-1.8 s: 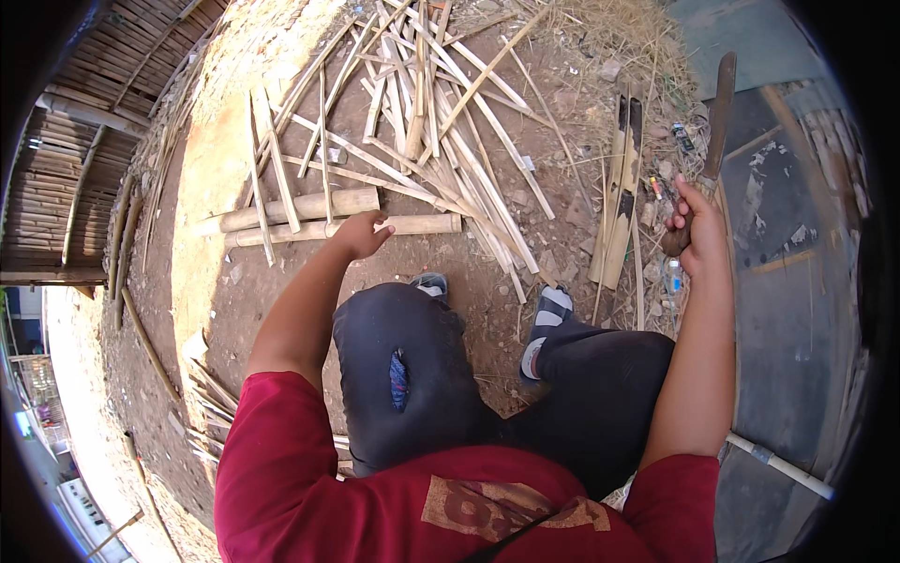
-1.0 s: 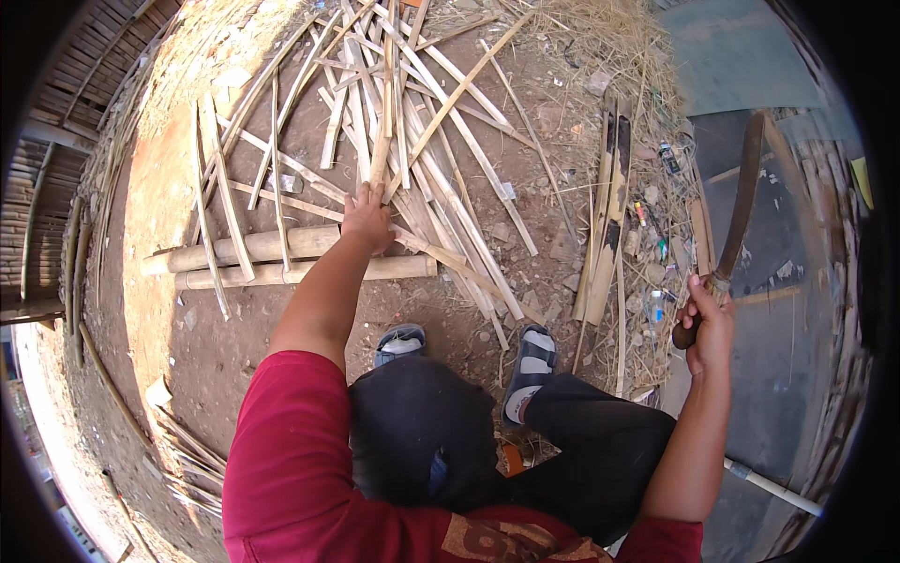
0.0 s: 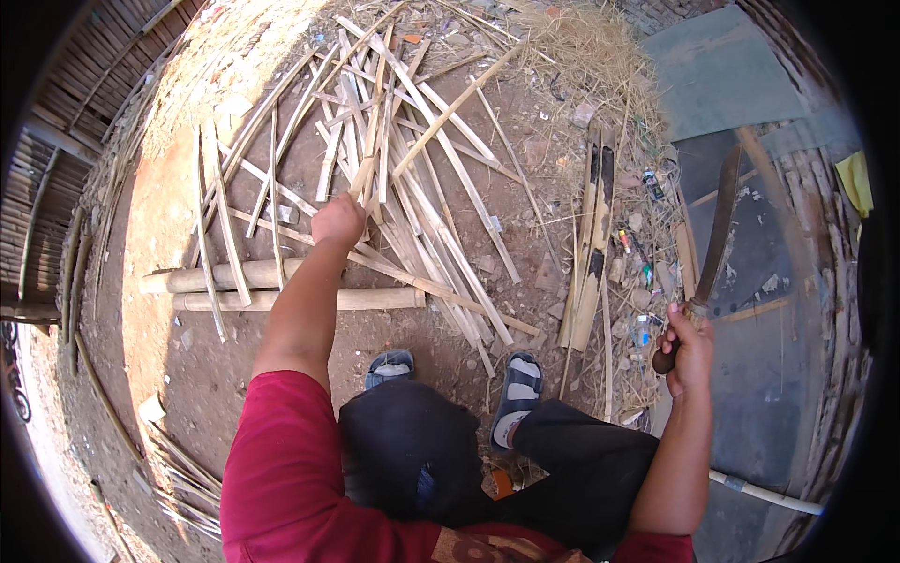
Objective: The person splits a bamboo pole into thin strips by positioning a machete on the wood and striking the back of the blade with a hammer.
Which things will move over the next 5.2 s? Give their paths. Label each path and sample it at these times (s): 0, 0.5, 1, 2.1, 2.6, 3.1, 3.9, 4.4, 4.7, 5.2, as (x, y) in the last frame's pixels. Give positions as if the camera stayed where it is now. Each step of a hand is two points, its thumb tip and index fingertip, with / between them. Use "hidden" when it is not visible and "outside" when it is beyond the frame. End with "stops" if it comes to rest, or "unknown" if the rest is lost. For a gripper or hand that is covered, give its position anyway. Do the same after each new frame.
machete with wooden handle: (714, 256) (690, 227) (591, 265) (444, 411) (426, 441) (425, 438) (488, 320) (516, 314) (579, 256) (603, 225)
long flat bamboo strip: (371, 141) (312, 220) (441, 538) (488, 364) (472, 391) (477, 401) (472, 408) (488, 376) (484, 378) (483, 418)
left hand: (356, 205)/(345, 210) (243, 317)/(269, 325) outside (346, 527)/(323, 520) (339, 532)/(320, 524) (338, 543)/(321, 535) (338, 538)/(323, 537) (327, 535)/(313, 535) stops
right hand: (674, 303)/(679, 309) (642, 290)/(647, 296) (522, 386)/(521, 368) (536, 421)/(547, 374) (520, 416)/(533, 385) (520, 414)/(519, 376) (542, 383)/(560, 322) (569, 366)/(578, 324) (586, 348)/(593, 297) (597, 324)/(606, 273)

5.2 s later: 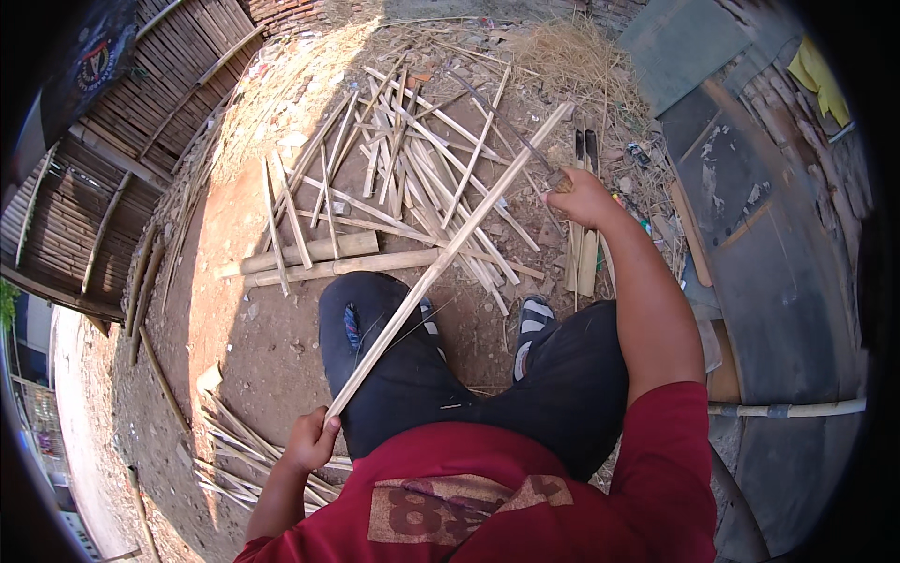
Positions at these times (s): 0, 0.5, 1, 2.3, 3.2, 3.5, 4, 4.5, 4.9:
machete with wooden handle: (523, 141) (524, 137) (514, 154) (461, 203) (513, 149) (438, 256) (463, 217) (493, 163) (531, 145)
long flat bamboo strip: (450, 253) (453, 247) (442, 238) (442, 250) (438, 242) (442, 239) (434, 236) (443, 239) (444, 243)
left hand: (339, 418)/(330, 430) (341, 417)/(333, 429) (345, 418)/(336, 429) (341, 418)/(325, 419) (341, 408)/(326, 411) (339, 412)/(325, 416) (341, 411)/(340, 427) (340, 414)/(335, 428) (334, 406)/(327, 422)
right hand: (540, 206)/(547, 179) (545, 195)/(552, 169) (534, 211)/(538, 192) (519, 251)/(514, 228) (535, 211)/(535, 188) (514, 250)/(506, 219) (526, 239)/(525, 211) (531, 222)/(534, 195) (539, 211)/(549, 204)

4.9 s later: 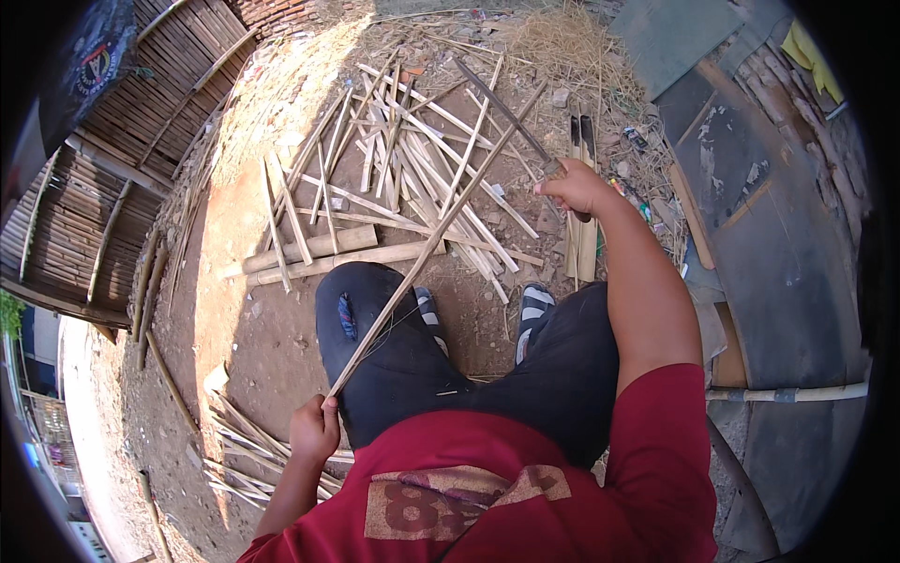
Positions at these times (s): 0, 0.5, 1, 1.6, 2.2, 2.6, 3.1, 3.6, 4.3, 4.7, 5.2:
machete with wooden handle: (520, 129) (513, 136) (461, 171) (428, 231) (440, 176) (432, 190) (424, 221) (491, 116) (450, 189) (570, 131) (561, 143)
long flat bamboo strip: (439, 232) (447, 228) (446, 219) (454, 134) (466, 149) (467, 151) (460, 140) (487, 132) (477, 160) (185, 262) (205, 455)
left hand: (334, 398)/(328, 414) (335, 398)/(330, 415) (347, 393)/(344, 404) (433, 306)/(402, 306) (436, 336)/(406, 330) (423, 351)/(393, 346) (434, 335)/(399, 332) (430, 334)/(401, 331) (373, 362)/(349, 369) (266, 395)/(267, 407) (273, 465)/(280, 480)
right hand: (531, 195)/(542, 188) (536, 192)/(538, 170) (519, 208)/(514, 178) (502, 229)/(499, 208) (510, 202)/(516, 181) (507, 207)/(510, 187) (498, 214)/(493, 188) (524, 188)/(529, 168) (525, 204)/(523, 175) (579, 187)/(591, 172) (574, 195)/(585, 184)

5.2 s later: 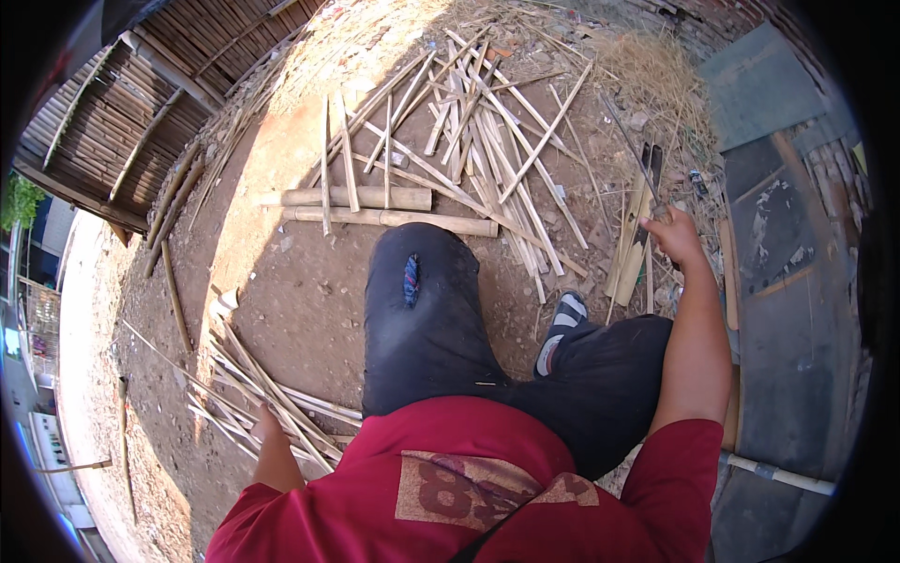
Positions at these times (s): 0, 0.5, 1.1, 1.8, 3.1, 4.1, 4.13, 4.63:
machete with wooden handle: (643, 169) (651, 171) (662, 180) (651, 176) (650, 174) (647, 126) (648, 130) (649, 38)
long flat bamboo strip: (197, 380) (245, 401) hidden hidden hidden hidden hidden hidden
tan round bamboo pole: (390, 218) (390, 218) (394, 221) (389, 250) (398, 231) (474, 116) (476, 119) (507, 96)
left hand: (263, 404)/(265, 421) (366, 312)/(352, 300) (434, 243)/(435, 222) (415, 222)/(420, 203) (432, 246)/(441, 226) (482, 94)/(465, 72) (485, 99)/(468, 76) (522, 128)/(495, 89)
right hand: (642, 222)/(652, 215) (651, 223)/(660, 220) (659, 223)/(668, 227) (650, 220)/(657, 222) (647, 217)/(655, 218) (639, 185)/(655, 177) (639, 187)/(656, 178) (660, 132)/(669, 116)

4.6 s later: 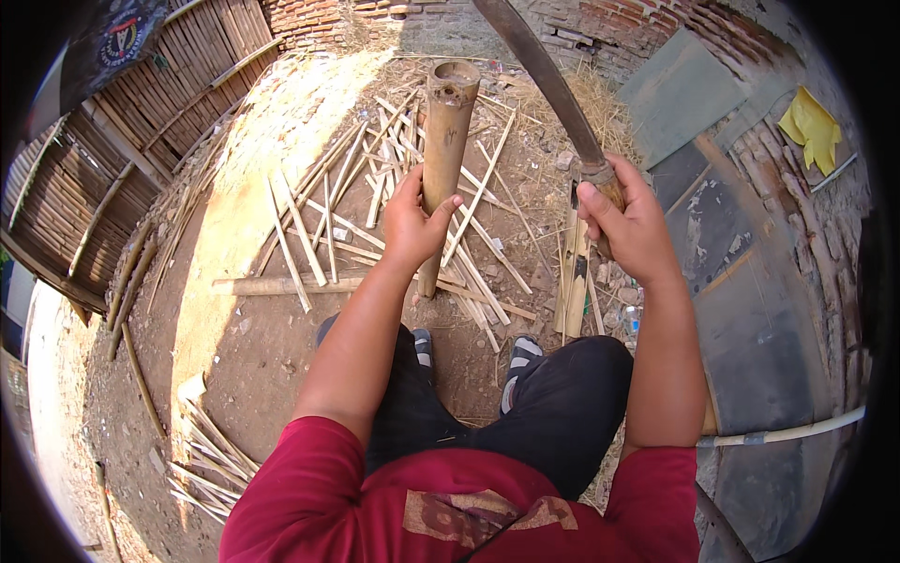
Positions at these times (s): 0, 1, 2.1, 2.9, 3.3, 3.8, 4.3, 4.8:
machete with wooden handle: (562, 101) (462, 87) (314, 110) (322, 100) (319, 94) (264, 77) (294, 92) (308, 94)
tan round bamboo pole: (440, 176) (395, 180) (381, 179) (407, 178) (426, 185) (396, 205) (419, 189) (411, 197)
left hand: (456, 200)/(429, 166) (411, 180)/(381, 161) (285, 171)/(276, 204) (285, 139)/(271, 184) (282, 130)/(264, 177) (218, 124)/(214, 157) (257, 134)/(242, 182) (279, 130)/(254, 177)
right hand: (577, 189)/(587, 168) (503, 158)/(539, 87) (352, 190)/(389, 135) (373, 178)/(408, 138) (414, 189)/(458, 129) (609, 447)/(613, 452) (545, 455)/(555, 460) (671, 357)/(675, 348)

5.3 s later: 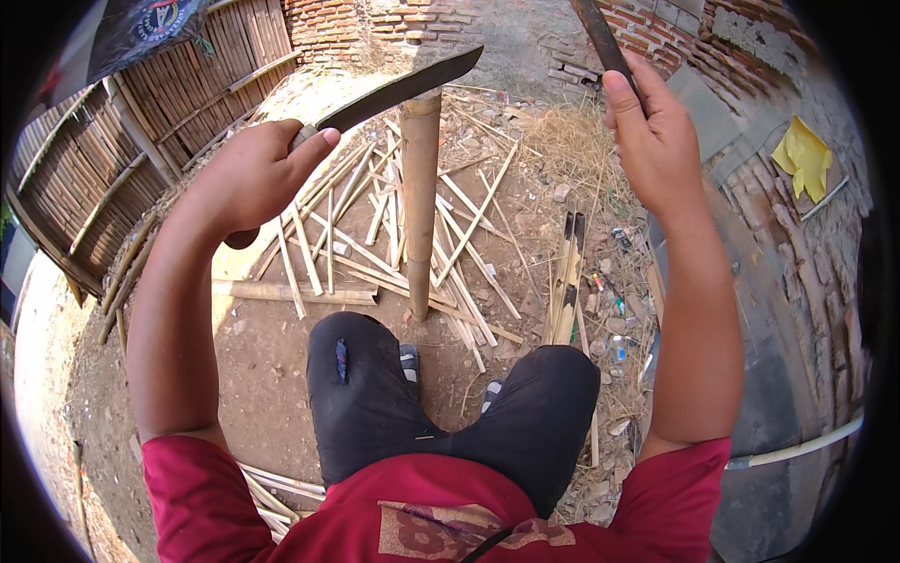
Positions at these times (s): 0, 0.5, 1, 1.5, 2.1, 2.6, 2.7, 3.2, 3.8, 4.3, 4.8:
machete with wooden handle: (363, 108) (359, 105) (361, 107) (355, 107) (354, 107) (352, 112) (350, 110) (348, 111) (348, 115) stops
tan round bamboo pole: (419, 200) (412, 198) (411, 200) (410, 201) (409, 203) (409, 206) (408, 206) stops
hammer with dark handle: (602, 35) (518, 38) (568, 13) (522, 36) (510, 56) (566, 18) (513, 60) (560, 15) (568, 16) (511, 56) (555, 16)
left hand: (332, 133)/(290, 166) (331, 129)/(289, 155) (332, 130)/(290, 152) (321, 166)/(285, 155) (277, 169)/(281, 152) (275, 170)/(280, 157) (273, 167)/(278, 153) (272, 174)/(276, 157) (270, 173)/(275, 159) stops
right hand: (599, 84)/(600, 69) (557, 51)/(562, 37) (555, 43)/(558, 37) (562, 61)/(567, 59) (547, 74)/(554, 68) (559, 58)/(562, 57) (548, 77)/(557, 70) (559, 39)/(561, 35) (568, 39)/(572, 44) (548, 76)/(557, 82) (562, 55)/(573, 69)

